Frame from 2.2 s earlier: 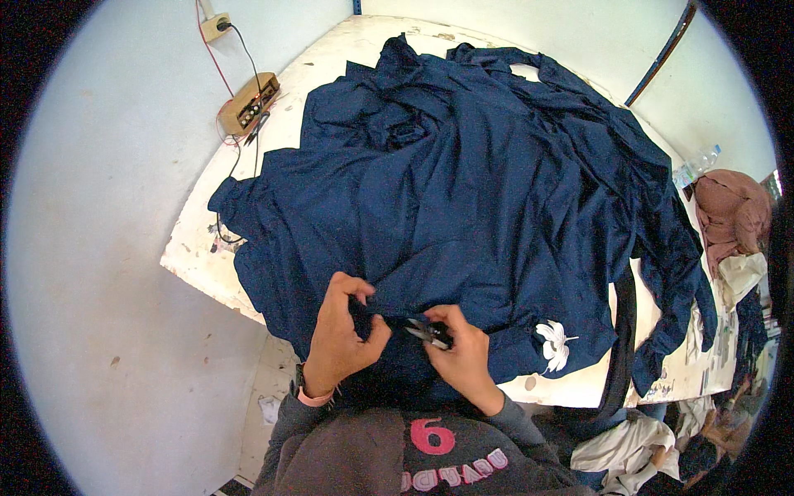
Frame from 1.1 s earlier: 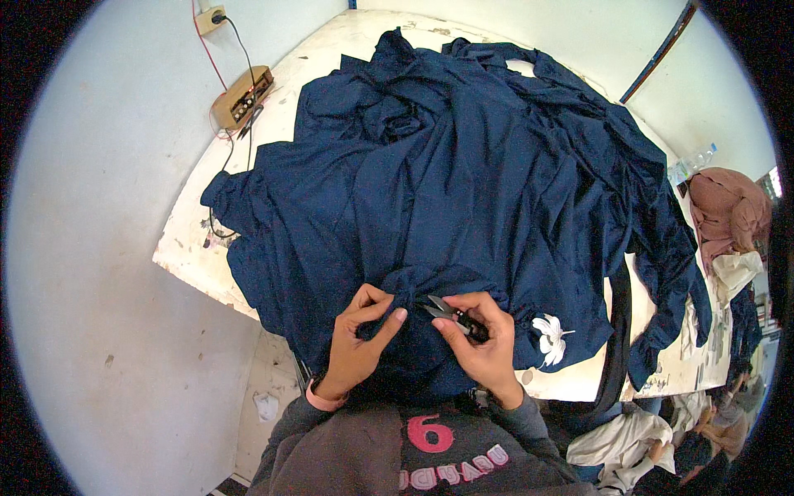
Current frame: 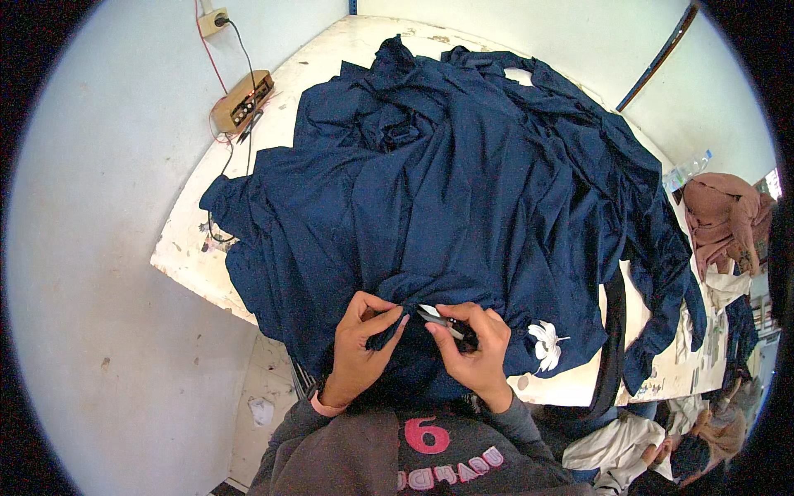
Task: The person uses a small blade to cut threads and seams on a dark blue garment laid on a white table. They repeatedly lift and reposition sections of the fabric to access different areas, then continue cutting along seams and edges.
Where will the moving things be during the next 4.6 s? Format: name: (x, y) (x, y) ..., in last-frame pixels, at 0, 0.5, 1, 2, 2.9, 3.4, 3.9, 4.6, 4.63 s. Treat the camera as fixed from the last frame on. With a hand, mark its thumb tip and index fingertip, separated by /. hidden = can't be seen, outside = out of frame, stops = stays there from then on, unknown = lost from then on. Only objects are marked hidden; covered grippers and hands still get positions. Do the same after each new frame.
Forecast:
small black thread snips: (447, 322) (429, 317) (439, 326) (439, 336) (454, 322) (447, 314) hidden hidden hidden
left hand: (403, 323)/(404, 307) (409, 326)/(410, 309) (406, 329)/(410, 310) (404, 339)/(412, 319) (399, 325)/(398, 308) (338, 307)/(330, 287) (374, 327)/(358, 327) (403, 365)/(401, 357) (401, 368)/(400, 360)
right hand: (429, 326)/(439, 310) (428, 324)/(433, 307) (431, 325)/(437, 310) (426, 339)/(441, 332) (422, 328)/(450, 297) (415, 312)/(426, 299) (408, 359)/(399, 352) (418, 387)/(406, 381) (418, 389)/(406, 383)

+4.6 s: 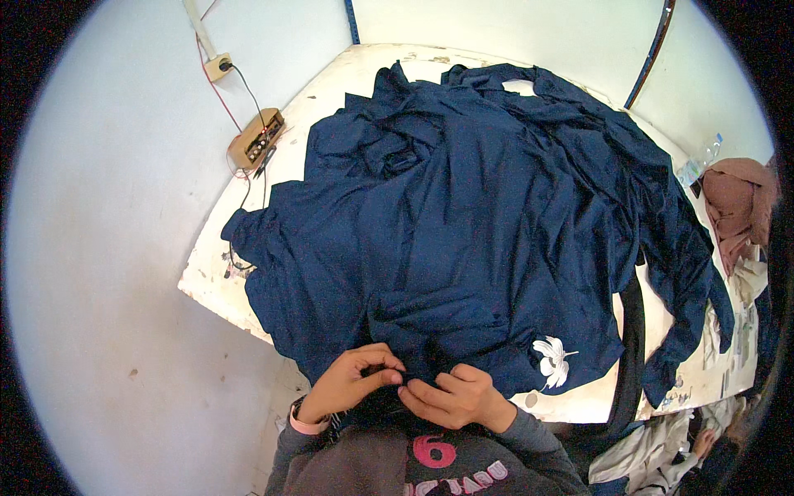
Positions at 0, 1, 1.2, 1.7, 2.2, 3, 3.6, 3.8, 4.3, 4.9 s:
navy shirt with white flower embroidery: (438, 270) (437, 264) (434, 267) (424, 287) (428, 291) (377, 219) (398, 266) (393, 269) (397, 260) (393, 266)
small black thread snips: hidden (409, 388) (411, 392) (471, 377) (527, 359) (538, 242) (568, 349) (521, 340) (500, 347) (409, 298)
left hand: (401, 380)/(402, 373) (383, 386)/(385, 375) (384, 388)/(387, 380) (357, 344)/(360, 342) (431, 399)/(424, 372) (191, 147)/(190, 124) (245, 248)/(241, 214) (295, 292)/(298, 271) (365, 320)/(366, 304) (361, 292)/(347, 274)
right hand: (417, 401)/(405, 395) (409, 394)/(393, 363) (404, 400)/(391, 371) (600, 237)/(583, 224) (513, 372)/(514, 354) (559, 252)/(542, 225) (568, 350)/(538, 338) (517, 350)/(497, 335) (469, 352)/(478, 341) (385, 312)/(382, 298)

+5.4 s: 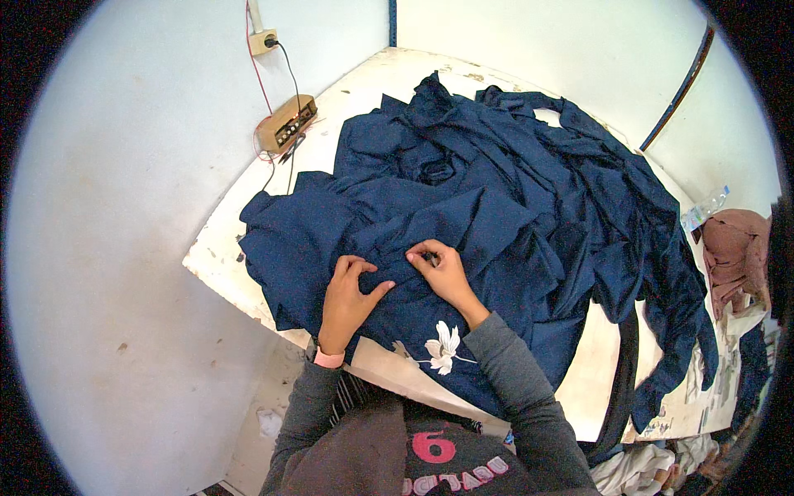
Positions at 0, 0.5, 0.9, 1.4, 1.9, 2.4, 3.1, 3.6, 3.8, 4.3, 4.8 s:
navy shirt with white flower embroidery: (416, 283) (414, 283) (411, 281) (414, 279) (409, 274) (410, 263) (411, 298) (412, 300) (410, 296) (403, 299) (373, 298)
small black thread snips: (429, 258) (403, 270) (400, 272) (412, 271) (471, 376) (559, 332) (456, 363) (503, 361) (536, 348) (616, 303) (668, 311)
left hand: (386, 283)/(372, 268) (367, 261)/(366, 261) (373, 260)/(372, 258) (357, 251)/(358, 249) (317, 303)/(325, 293) (282, 285)/(284, 272) (293, 267)/(297, 253) (300, 281)/(300, 282) (304, 274)/(299, 290) (279, 254)/(290, 264) (156, 251)/(170, 240)
right hand: (407, 257)/(409, 253) (388, 274)/(401, 266) (387, 276)/(401, 271) (391, 273)/(403, 267) (482, 378)/(472, 361) (569, 335)/(570, 311) (437, 369)/(452, 349) (468, 367)/(477, 348) (514, 351)/(529, 331) (609, 300)/(621, 286) (655, 293)/(657, 286)

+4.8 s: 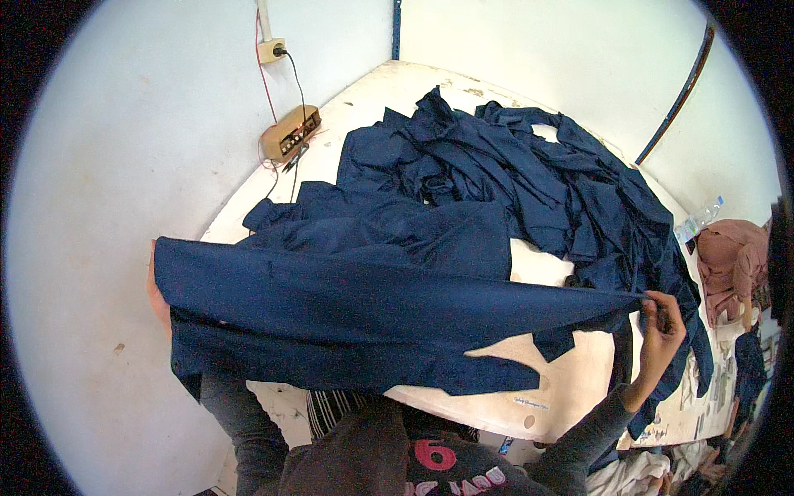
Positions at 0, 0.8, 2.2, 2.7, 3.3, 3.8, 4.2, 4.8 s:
navy shirt with white flower embroidery: (378, 304) (381, 289) (387, 290) (387, 290) (371, 297) stops
small black thread snips: (661, 319) (507, 323) (481, 326) (477, 335) (563, 311) (490, 341) (483, 337) (465, 338)
left hand: (162, 252)/(176, 241) (444, 346)/(442, 294) (428, 326)/(425, 321) (426, 323)/(424, 317) (195, 244)/(194, 238) (442, 355)/(442, 315) (434, 338)/(436, 334) (422, 334)/(422, 329)
right hand: (648, 302)/(650, 295) (462, 326)/(472, 315) (466, 331)/(477, 318) (462, 336)/(473, 312) (536, 307)/(536, 301) (456, 342)/(460, 334) (462, 339)/(469, 319) (439, 347)/(445, 329)

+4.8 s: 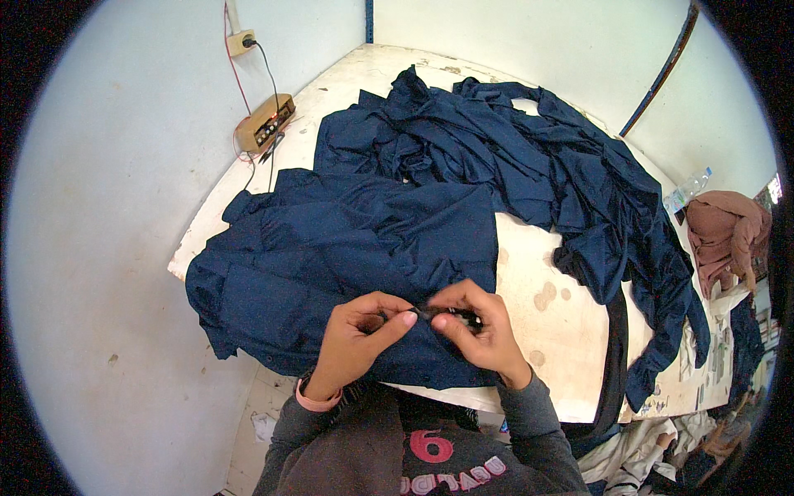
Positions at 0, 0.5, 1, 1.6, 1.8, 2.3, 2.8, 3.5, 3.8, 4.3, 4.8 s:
navy shirt with white flower embroidery: (350, 275) (349, 289) (352, 291) (334, 299) (336, 291) (350, 291) (340, 250) (390, 237) (395, 241) (395, 267) (392, 280)
small black thread snips: (453, 317) (454, 302) (394, 330) (497, 270) (525, 252) (377, 313) (542, 145) (533, 327) (586, 319) (530, 316) (361, 354)
left hand: (407, 315)/(407, 311) (199, 245)/(193, 238) (234, 321)/(241, 325) (124, 313)/(136, 301) (148, 281)/(162, 267) (218, 315)/(192, 295) (181, 167)/(186, 139) (352, 316)/(353, 281) (305, 289)/(325, 281) (273, 296)/(274, 278) (315, 299)/(313, 287)
right hand: (426, 328)/(432, 309) (439, 310)/(438, 293) (374, 349)/(367, 334) (441, 274)/(439, 273) (499, 253)/(499, 254) (359, 330)/(363, 300) (495, 162)/(499, 143) (522, 334)/(523, 323) (574, 321)/(573, 315) (512, 322)/(526, 299) (345, 353)/(351, 318)

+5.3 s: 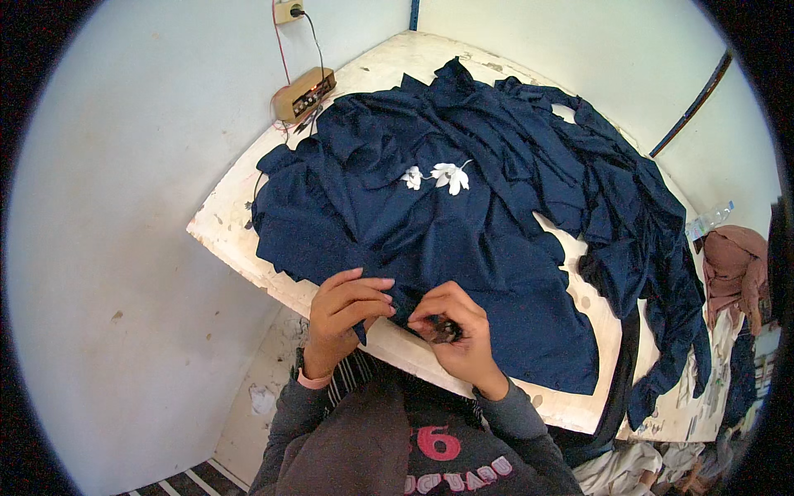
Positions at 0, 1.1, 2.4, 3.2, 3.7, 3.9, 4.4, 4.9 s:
small black thread snips: (440, 327) (460, 299) (388, 297) (416, 309) (423, 319) (425, 323) (487, 334) (533, 340)
left hand: (383, 315)/(388, 309) (402, 302)/(398, 276) (320, 265)/(323, 242) (303, 262)/(326, 239) (300, 261)/(323, 238) (289, 259)/(309, 235) (288, 258)/(309, 234) (351, 287)/(348, 260)
right hand: (413, 329)/(415, 311) (438, 303)/(457, 281) (383, 309)/(387, 286) (412, 317)/(413, 300) (402, 326)/(400, 314) (428, 332)/(426, 317) (425, 348)/(415, 336) (517, 345)/(538, 329)

